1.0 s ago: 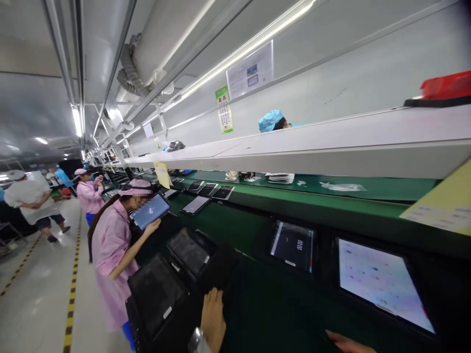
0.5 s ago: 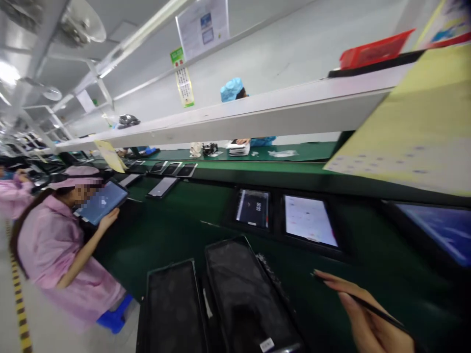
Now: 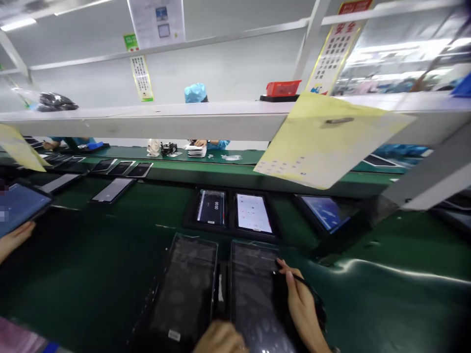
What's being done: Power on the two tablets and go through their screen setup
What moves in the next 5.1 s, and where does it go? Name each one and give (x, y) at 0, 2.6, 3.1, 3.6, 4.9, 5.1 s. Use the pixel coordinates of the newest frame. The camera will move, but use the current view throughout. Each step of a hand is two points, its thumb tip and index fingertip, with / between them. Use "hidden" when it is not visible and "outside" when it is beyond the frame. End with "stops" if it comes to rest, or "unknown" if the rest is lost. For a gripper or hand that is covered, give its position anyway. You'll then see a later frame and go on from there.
right hand: (287, 271)/(279, 274) (187, 226)/(190, 231) (187, 229)/(190, 233) (187, 238)/(189, 237) (262, 321)/(248, 291) (253, 314)/(239, 288)

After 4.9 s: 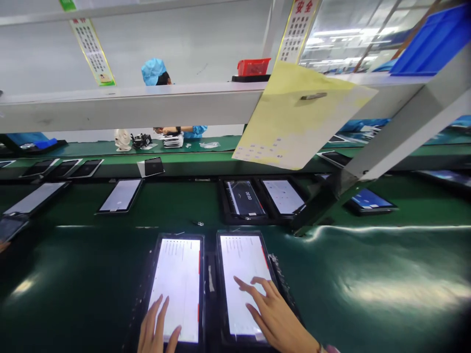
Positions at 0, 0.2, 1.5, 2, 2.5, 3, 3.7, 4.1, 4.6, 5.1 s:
right hand: (251, 303)/(236, 280) (242, 299)/(228, 279) (239, 298)/(226, 279) (265, 287)/(260, 280) (264, 285)/(258, 274) (243, 275)/(232, 256) (257, 284)/(248, 264) (263, 288)/(252, 265) (259, 296)/(263, 266) (242, 290)/(230, 270)

